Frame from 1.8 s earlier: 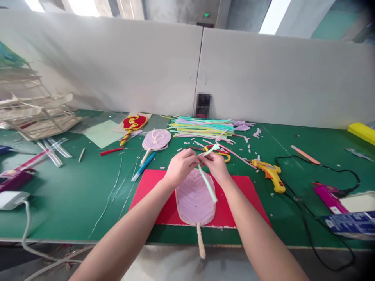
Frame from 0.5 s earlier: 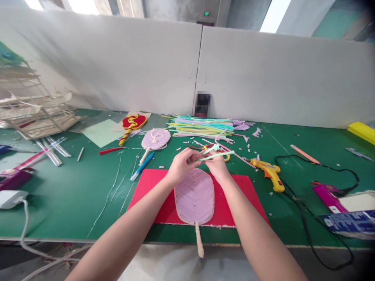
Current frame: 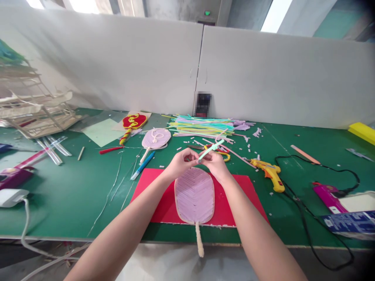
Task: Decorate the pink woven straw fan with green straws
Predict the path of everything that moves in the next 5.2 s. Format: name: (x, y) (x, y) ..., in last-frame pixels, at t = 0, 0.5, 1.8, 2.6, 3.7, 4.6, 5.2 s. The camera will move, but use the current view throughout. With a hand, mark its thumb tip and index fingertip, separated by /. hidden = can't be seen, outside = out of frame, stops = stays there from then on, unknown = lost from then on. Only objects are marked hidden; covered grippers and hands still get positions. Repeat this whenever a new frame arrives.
light green straw with flower-shaped end: (203, 155) (198, 155) (194, 153) (195, 153) (199, 152) stops
left hand: (200, 161)/(198, 160) (200, 159)/(196, 157) (196, 152)/(191, 151) (194, 151)/(191, 152) (197, 153)/(198, 160) (194, 152)/(196, 157) (194, 152)/(196, 156)
right hand: (196, 159)/(199, 156) (196, 159)/(199, 157) (198, 155)/(199, 154) (197, 155)/(198, 154) (202, 151)/(200, 153) (200, 153)/(199, 153) (203, 150)/(202, 152)

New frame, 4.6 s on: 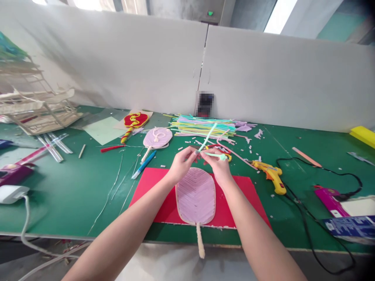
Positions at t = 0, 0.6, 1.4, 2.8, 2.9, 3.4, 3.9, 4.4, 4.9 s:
light green straw with flower-shaped end: (200, 151) (201, 152) (196, 152) (199, 154) (199, 155) (201, 159) (202, 164) (202, 167) (203, 161)
left hand: (197, 152)/(198, 157) (197, 152)/(199, 156) (195, 149)/(193, 158) (197, 153)/(195, 159) (197, 153)/(195, 159) (197, 158)/(193, 165) (199, 160)/(195, 165) (200, 165)/(197, 164) (201, 163)/(202, 162)
right hand: (202, 153)/(202, 153) (206, 150)/(204, 152) (201, 153)/(199, 154) (201, 155)/(199, 156) (201, 155)/(199, 157) (200, 159)/(199, 162) (201, 160)/(200, 160) (200, 165)/(197, 166) (199, 157)/(197, 158)

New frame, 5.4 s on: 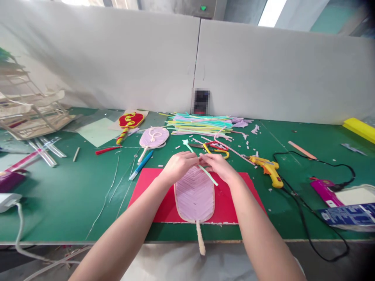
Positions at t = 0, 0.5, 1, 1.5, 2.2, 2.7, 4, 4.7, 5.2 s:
light green straw with flower-shaped end: (200, 163) (199, 161) (200, 163) (197, 156) (197, 156) (194, 152) (198, 152) (198, 149) (197, 148)
left hand: (199, 165)/(197, 168) (201, 167)/(202, 168) (200, 168)/(200, 168) (198, 157)/(195, 158) (197, 156)/(198, 155) (193, 153)/(193, 154) (195, 155)/(195, 160) (194, 154)/(194, 158) (193, 154)/(192, 159)
right hand: (200, 155)/(199, 160) (198, 162)/(195, 163) (199, 160)/(197, 163) (196, 159)/(192, 157) (195, 159)/(192, 160) (194, 159)/(191, 162) (198, 155)/(198, 158) stops

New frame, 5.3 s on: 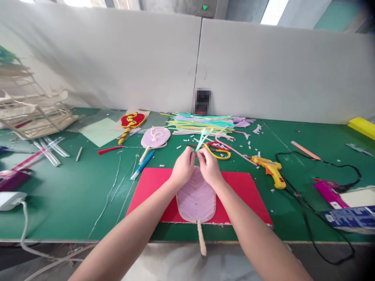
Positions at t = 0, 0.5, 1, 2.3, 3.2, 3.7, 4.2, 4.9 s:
left hand: (194, 154)/(193, 159) (197, 153)/(198, 158) (195, 152)/(197, 156) (194, 153)/(194, 157) (195, 156)/(195, 160) (195, 153)/(194, 159) (198, 155)/(197, 158) (193, 148)/(191, 151)
right hand: (198, 154)/(198, 158) (203, 148)/(203, 152) (203, 148)/(203, 151) (198, 154)/(198, 158) (199, 158)/(199, 160) (199, 157)/(199, 159) (204, 149)/(204, 149) (199, 152)/(200, 150)

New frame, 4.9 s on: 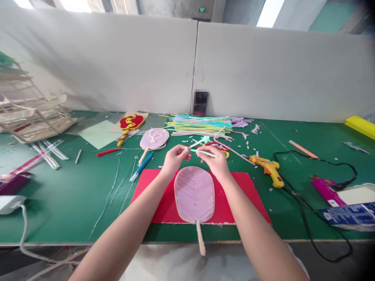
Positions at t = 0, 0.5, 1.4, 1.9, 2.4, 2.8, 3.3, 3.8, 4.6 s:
light green straw with flower-shaped end: (194, 148) (193, 148) (194, 151) (193, 151) (190, 152) (193, 153) (199, 160) (196, 154) (195, 154)
left hand: (191, 149)/(189, 152) (188, 147)/(187, 150) (189, 148)/(187, 153) (187, 148)/(187, 147) (187, 146)/(187, 149) (192, 149)/(190, 152) (199, 159)/(198, 162) (195, 152)/(194, 155) (192, 151)/(191, 155)

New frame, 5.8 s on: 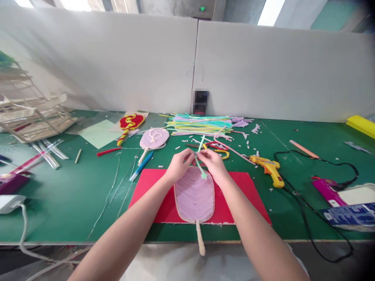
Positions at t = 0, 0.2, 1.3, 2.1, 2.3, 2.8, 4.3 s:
left hand: (194, 154)/(194, 160) (195, 154)/(195, 161) (195, 156)/(195, 161) (195, 155)/(194, 162) (196, 156)/(194, 165) (189, 146)/(193, 159) (195, 155)/(194, 163)

